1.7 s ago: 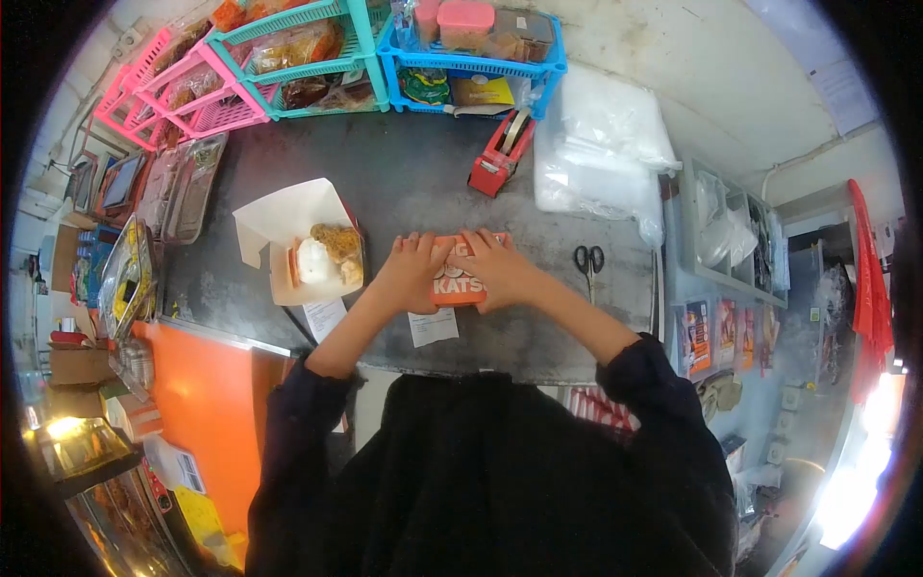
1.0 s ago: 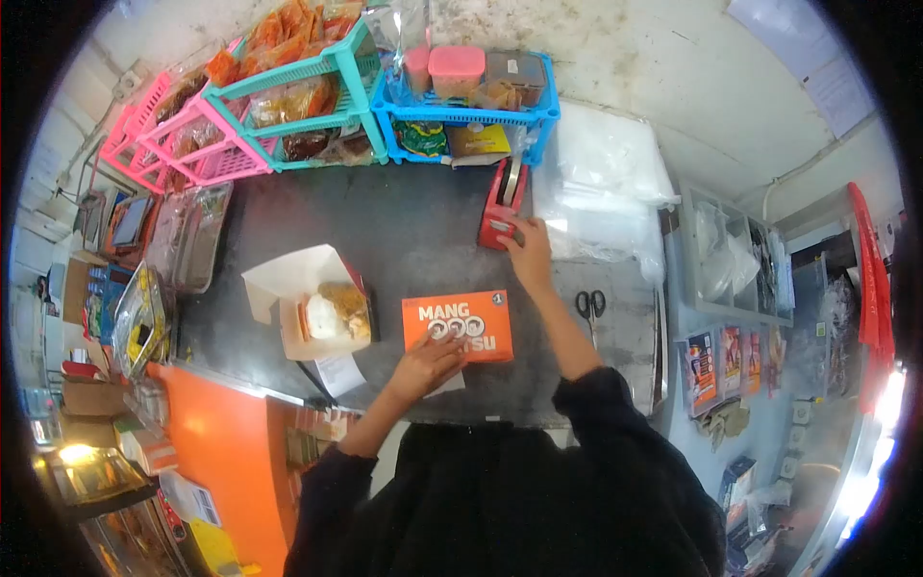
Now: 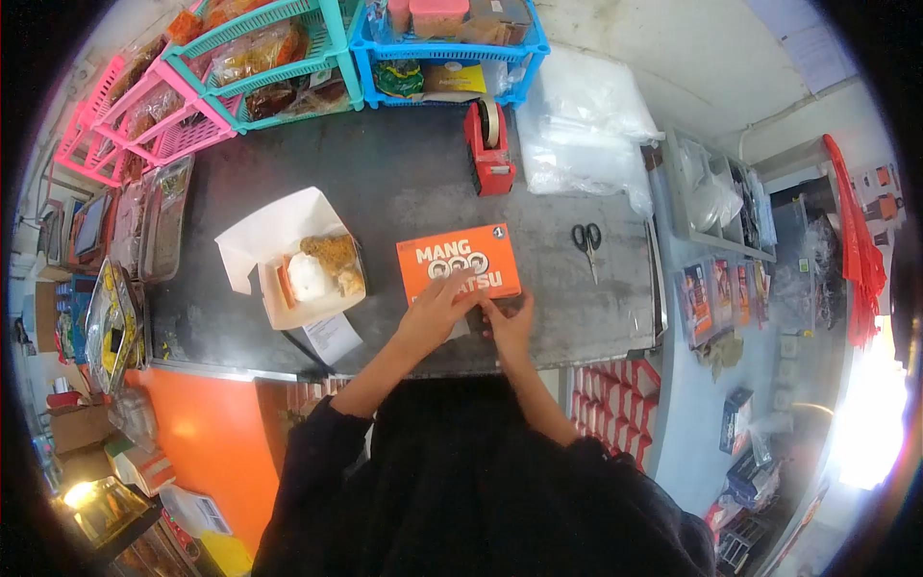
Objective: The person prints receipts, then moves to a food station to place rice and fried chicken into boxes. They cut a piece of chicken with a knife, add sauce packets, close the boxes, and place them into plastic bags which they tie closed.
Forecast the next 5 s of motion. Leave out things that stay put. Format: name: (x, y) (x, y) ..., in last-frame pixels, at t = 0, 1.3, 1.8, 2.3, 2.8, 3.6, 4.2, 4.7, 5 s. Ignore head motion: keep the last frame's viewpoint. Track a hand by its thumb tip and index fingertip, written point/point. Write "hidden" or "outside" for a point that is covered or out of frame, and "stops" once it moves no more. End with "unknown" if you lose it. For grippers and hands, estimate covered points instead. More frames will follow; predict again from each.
red fried chicken box: (309, 273) (309, 273) (309, 273) (303, 278) (312, 282) (318, 281) (327, 273) stops
white paper receipt: (457, 329) (430, 264) (429, 270) stops
left hand: (456, 302)/(484, 287) (452, 290)/(420, 266) (446, 291)/(415, 267) (250, 280)/(239, 262) (264, 301)/(251, 274) (281, 320)/(291, 288) (331, 309)/(325, 300) (326, 310)/(323, 298) (325, 311)/(326, 286)
right hand: (486, 298)/(520, 284) (509, 186)/(509, 193) (425, 239)/(440, 236) (335, 228)/(328, 217) (352, 272)/(356, 245) (348, 306)/(346, 284) (512, 181)/(508, 183) (332, 307)/(354, 276) (355, 319)/(386, 290)

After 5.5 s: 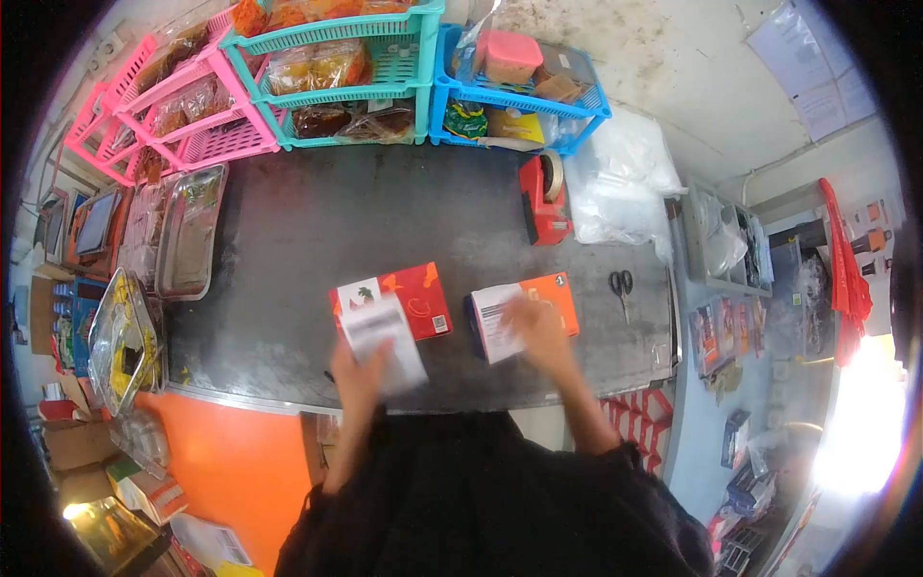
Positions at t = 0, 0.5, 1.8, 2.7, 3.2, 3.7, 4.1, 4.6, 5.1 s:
white paper receipt: (384, 343) (366, 316) (370, 309) (379, 304) stops
clear plastic bag: hidden hidden hidden (616, 186) (769, 174) (691, 363) (702, 329) (617, 349) (667, 375)
clear plastic bag: hidden hidden hidden hidden hidden (668, 365) (670, 276) (620, 286) (620, 286)
left hand: (386, 338)/(372, 325) (383, 326)/(351, 303) (386, 336)/(355, 299) (543, 317)/(498, 318) (724, 232)/(744, 205) (694, 368)/(692, 337) (711, 344)/(716, 323) (647, 366)/(639, 361) (605, 442)/(597, 452)
right hand: (509, 314)/(501, 313) (566, 238)/(563, 241) (463, 250)/(481, 222) (631, 157)/(627, 154) (800, 143)/(795, 140) (716, 362)/(699, 352) (751, 307)/(723, 275) (658, 372)/(655, 348) (764, 315)/(751, 312)

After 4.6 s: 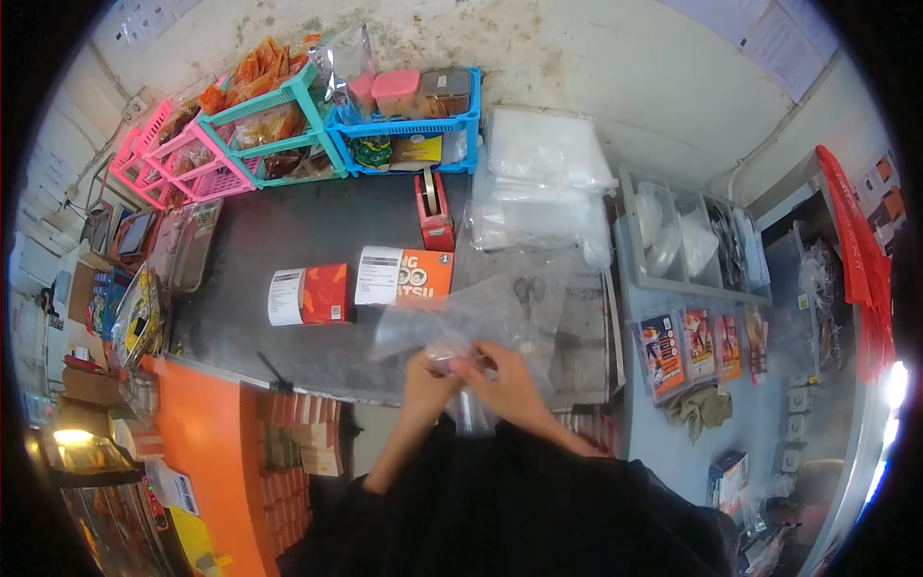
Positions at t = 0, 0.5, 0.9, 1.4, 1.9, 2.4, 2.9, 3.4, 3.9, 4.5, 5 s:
orange Mang Katsu food box: (404, 277) (404, 277) (404, 277) (404, 277) (404, 277) (404, 277) (404, 277) (404, 277) (374, 265) (404, 374) (421, 371)
white paper receipt: (378, 276) (378, 276) (378, 276) (378, 276) (378, 276) (378, 276) (378, 276) (378, 276) (354, 266) (380, 376) (391, 378)
clear plastic bag: (454, 343) (494, 373) (466, 356) (429, 369) (456, 375) (470, 360) (465, 366) (414, 370) (412, 367) (412, 372) (420, 381)
clear disposable plastic glove: hidden hidden hidden hidden hidden hidden (742, 219) (413, 365) hidden hidden hidden
left hand: (473, 360)/(468, 355) (344, 406)/(340, 415) (381, 401)/(388, 395) (368, 376)/(362, 367) (429, 399)/(433, 360) (434, 397)/(451, 341) (401, 406)/(391, 393) (358, 390)/(341, 361) (365, 398)/(338, 373) (375, 424)/(343, 387) (273, 408)/(261, 373)
right hand: (467, 364)/(476, 338) (672, 297)/(657, 298) (548, 298)/(549, 284) (458, 384)/(459, 354) (477, 363)/(482, 344) (599, 294)/(592, 281) (747, 246)/(756, 246) (405, 344)/(390, 330) (386, 295)/(349, 246) (414, 399)/(372, 367) (419, 386)/(378, 366)

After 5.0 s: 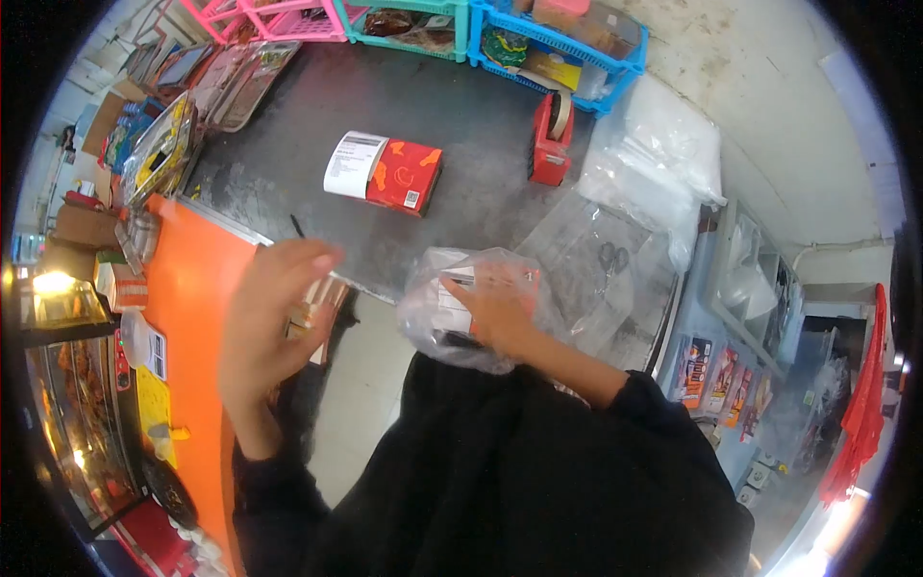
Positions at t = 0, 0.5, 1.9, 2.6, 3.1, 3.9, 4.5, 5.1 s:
orange Mang Katsu food box: (486, 299) (487, 303) (500, 299) (506, 240) (544, 275) stops
white paper receipt: (453, 296) (457, 280) (463, 284) (488, 250) (502, 253) (528, 261) stops
clear plastic bag: (473, 306) (507, 304) (480, 322) (482, 219) (522, 316) (504, 301) (520, 318) (516, 261)
thin white cable tie: hidden hidden hidden hidden hidden (740, 232) (758, 231) (546, 293)
left hand: (329, 307)/(333, 257) (451, 280)/(459, 258) (500, 308)/(519, 283) (515, 221)/(511, 227) (547, 292)/(556, 286) (533, 309)/(530, 294) (527, 288)/(524, 281) (534, 278)/(540, 272)
right hand: (480, 314)/(445, 277) (580, 357)/(597, 341) (473, 306)/(471, 293) (488, 305)/(531, 249) (559, 236)/(526, 237) (743, 232)/(741, 233) (769, 231)/(765, 229) (543, 297)/(551, 289)

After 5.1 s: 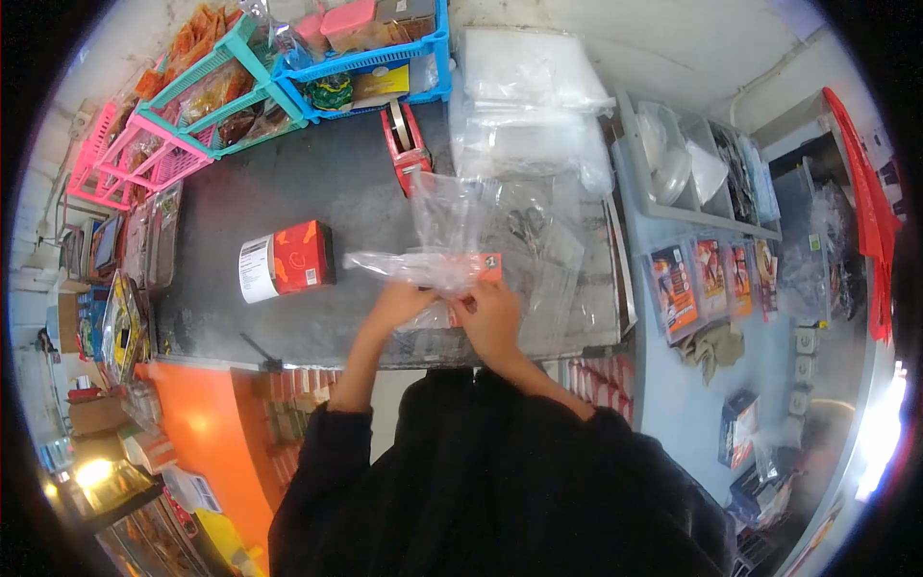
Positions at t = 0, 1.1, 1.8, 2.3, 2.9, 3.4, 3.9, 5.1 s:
orange Mang Katsu food box: (450, 288) (450, 288) (450, 288) (435, 292) (698, 428) hidden hidden (711, 433)
white paper receipt: (418, 281) (418, 281) (418, 281) (403, 286) (689, 419) hidden hidden (710, 428)
clear plastic bag: (430, 278) (415, 281) (466, 318) (443, 307) (708, 436) hidden hidden (731, 447)
clear plastic bag: (526, 252) (526, 252) (526, 252) (526, 252) (523, 263) (514, 296) (413, 331) (436, 274)
left hand: (442, 290)/(447, 280) (441, 294)/(439, 284) (451, 318)/(459, 297) (401, 335)/(397, 312) (479, 298)/(472, 266) (460, 325)/(486, 315) (447, 359)/(441, 349) (283, 290)/(281, 294)
right hand: (455, 304)/(461, 292) (457, 295)/(455, 299) (472, 310)/(473, 300) (461, 321)/(465, 303) (710, 448)/(701, 445) (505, 272)/(488, 245) (460, 353)/(462, 352) (583, 292)/(596, 262)

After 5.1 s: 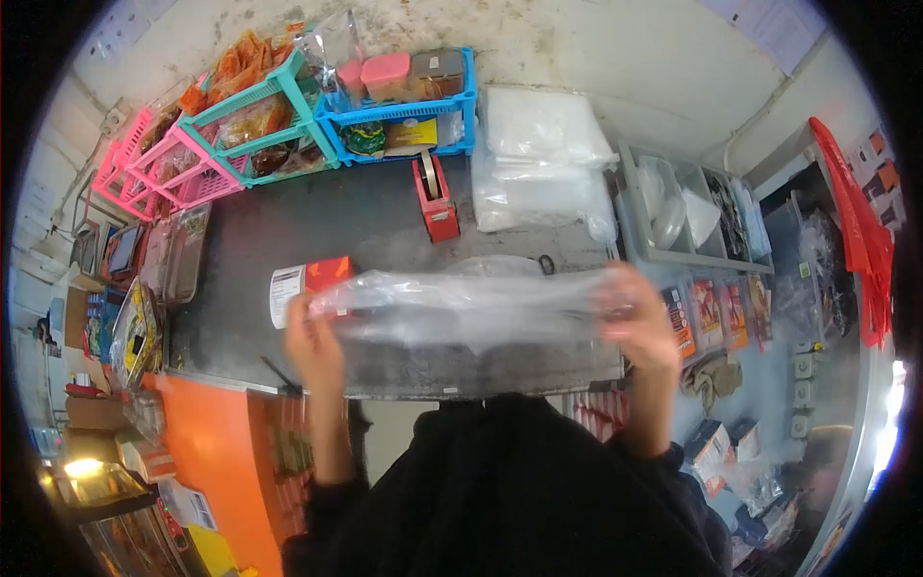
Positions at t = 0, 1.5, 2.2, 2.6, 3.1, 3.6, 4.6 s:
clear plastic bag: (469, 306) (476, 342) (553, 315) (522, 334) (482, 337) stops
clear disposable plastic glove: hidden (693, 216) (690, 207) (694, 213) (733, 163) (733, 200) (726, 237)
left hand: (331, 311)/(328, 314) (492, 365)/(498, 324) (536, 364)/(538, 348) (475, 343)/(448, 327) (430, 375)/(394, 323) (415, 358)/(399, 323) (711, 206)/(706, 209)
right hand: (595, 315)/(605, 292) (504, 343)/(501, 324) (687, 218)/(686, 217) (696, 212)/(701, 213) (738, 175)/(740, 175) (728, 193)/(730, 200) (741, 253)/(738, 252)

